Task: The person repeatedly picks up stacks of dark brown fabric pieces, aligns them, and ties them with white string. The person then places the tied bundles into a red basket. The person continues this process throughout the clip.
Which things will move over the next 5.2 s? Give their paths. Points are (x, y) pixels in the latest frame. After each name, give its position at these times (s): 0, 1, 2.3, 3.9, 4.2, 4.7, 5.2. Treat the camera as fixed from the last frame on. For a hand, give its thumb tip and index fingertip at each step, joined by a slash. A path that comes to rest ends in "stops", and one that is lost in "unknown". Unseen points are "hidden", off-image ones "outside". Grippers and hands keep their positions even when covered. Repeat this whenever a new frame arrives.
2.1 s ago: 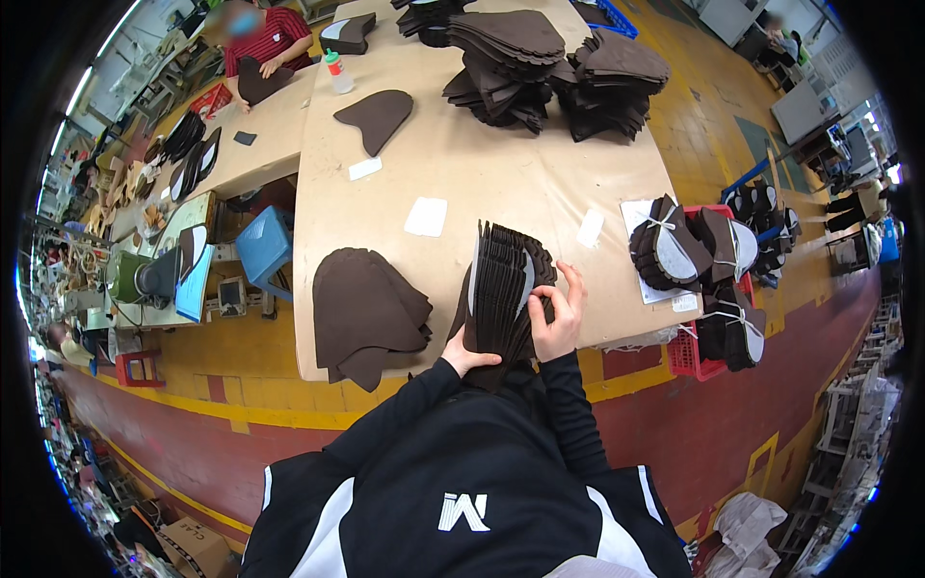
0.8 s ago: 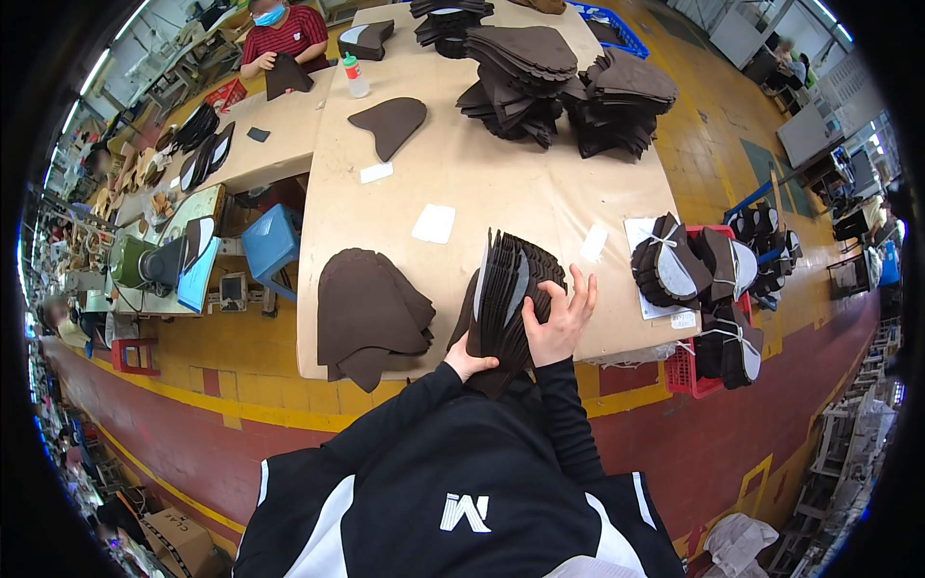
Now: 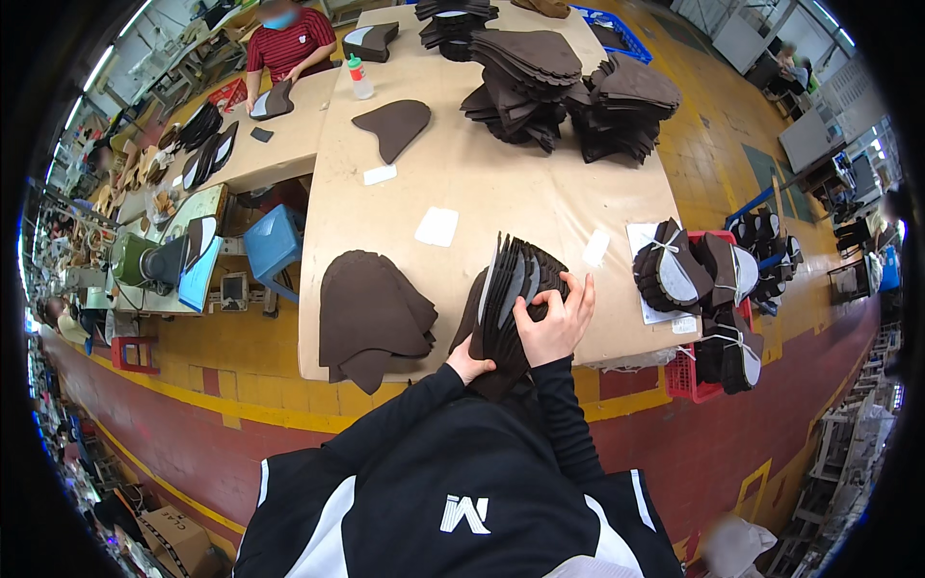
thick stack of dark brown fabric pieces: (510, 301) (513, 297) (528, 315) (511, 312) stops
left hand: (497, 365)/(490, 330) (499, 366)/(488, 328) (470, 364)/(476, 340) (421, 373)/(411, 358) (383, 395)/(372, 384) (362, 321)/(331, 313) (369, 349)/(349, 340)
right hand: (529, 301)/(539, 305) (515, 299)/(526, 296) (557, 345)/(562, 314) (623, 323)/(622, 312) (600, 297)/(607, 277) (412, 306)/(429, 278) (417, 340)/(434, 328)

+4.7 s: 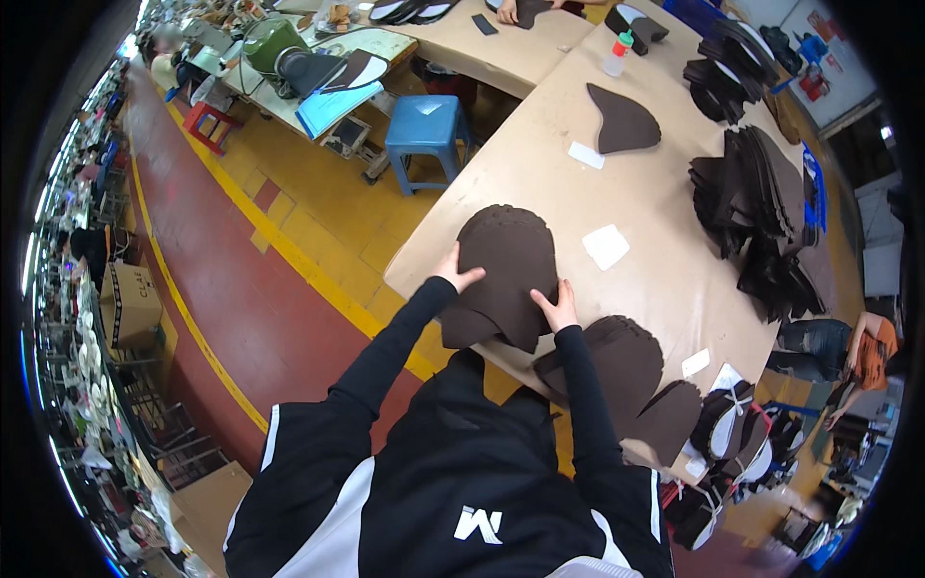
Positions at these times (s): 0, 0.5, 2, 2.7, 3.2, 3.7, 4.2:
thick stack of dark brown fabric pieces: (504, 270) (497, 285) (510, 277) (511, 287) (518, 290) (502, 273) (490, 296)
left hand: (480, 271)/(451, 238) (467, 299)/(448, 273) (477, 276)/(471, 255) (485, 291)/(468, 264) (493, 302)/(482, 268) (472, 288)/(476, 225) (471, 302)/(453, 230)
right hand: (534, 292)/(562, 277) (516, 325)/(533, 322) (527, 300)/(554, 284) (523, 306)/(559, 296) (527, 311)/(561, 297) (516, 313)/(567, 277) (499, 320)/(578, 275)

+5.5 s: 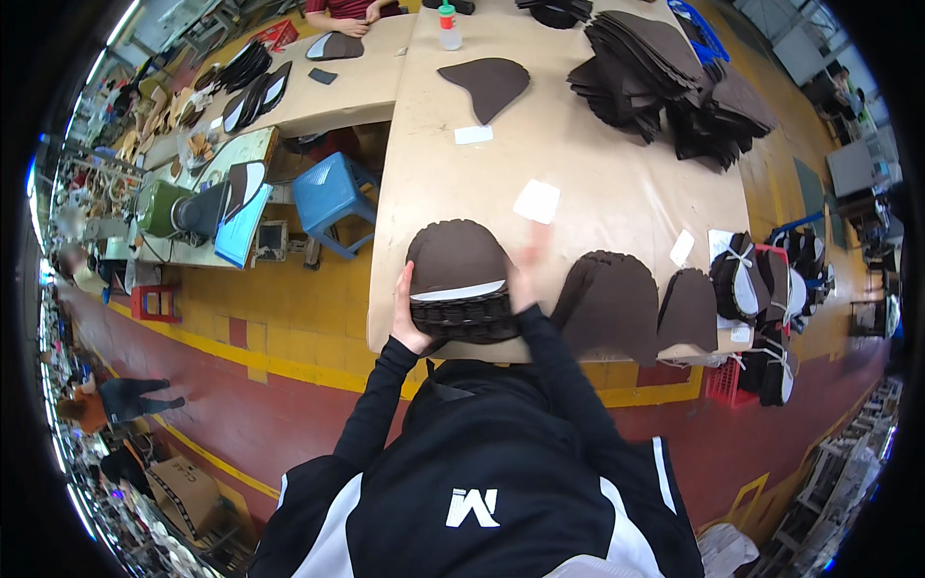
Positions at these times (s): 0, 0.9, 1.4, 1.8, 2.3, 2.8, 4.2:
thick stack of dark brown fabric pieces: (461, 311) (455, 287) (438, 282) (444, 291) (448, 294) (454, 289) (456, 289)
left hand: (446, 312)/(417, 268) (431, 318)/(403, 259) (410, 308)/(396, 274) (430, 305)/(384, 253) (432, 304)/(399, 250) (438, 303)/(412, 246) (433, 302)/(414, 247)
right hand: (552, 246)/(566, 222) (522, 263)/(528, 238) (463, 297)/(478, 269) (465, 311)/(491, 238) (466, 312)/(490, 241) (474, 316)/(494, 246) (500, 286)/(500, 283)

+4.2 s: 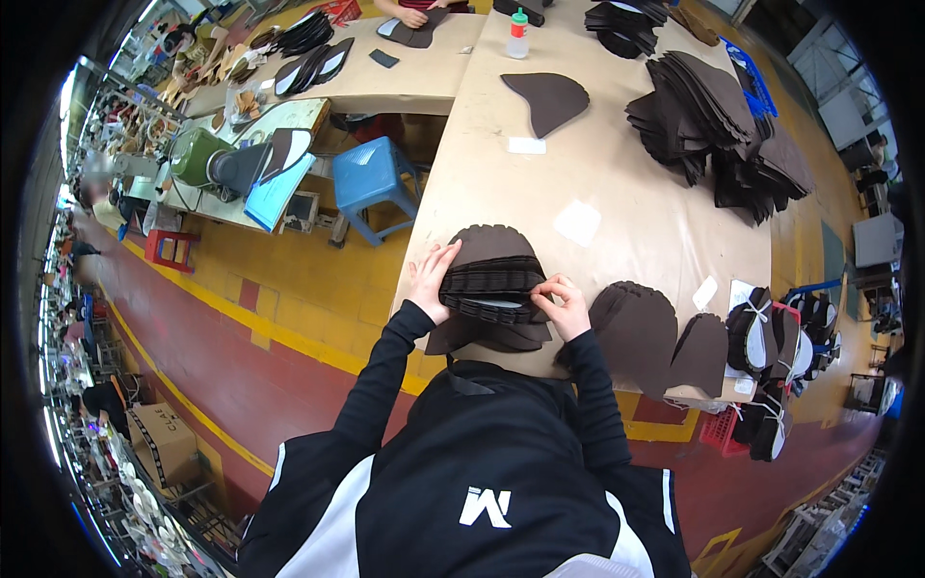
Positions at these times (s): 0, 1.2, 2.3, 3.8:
thick stack of dark brown fabric pieces: (491, 293) (493, 298) (499, 276) (498, 278)
left hand: (465, 301)/(458, 244) (467, 296)/(464, 274) (487, 346)/(463, 293) (497, 345)/(472, 302)
right hand: (535, 298)/(535, 295) (521, 289)/(524, 267) (511, 262)/(509, 231) (512, 289)/(527, 295)

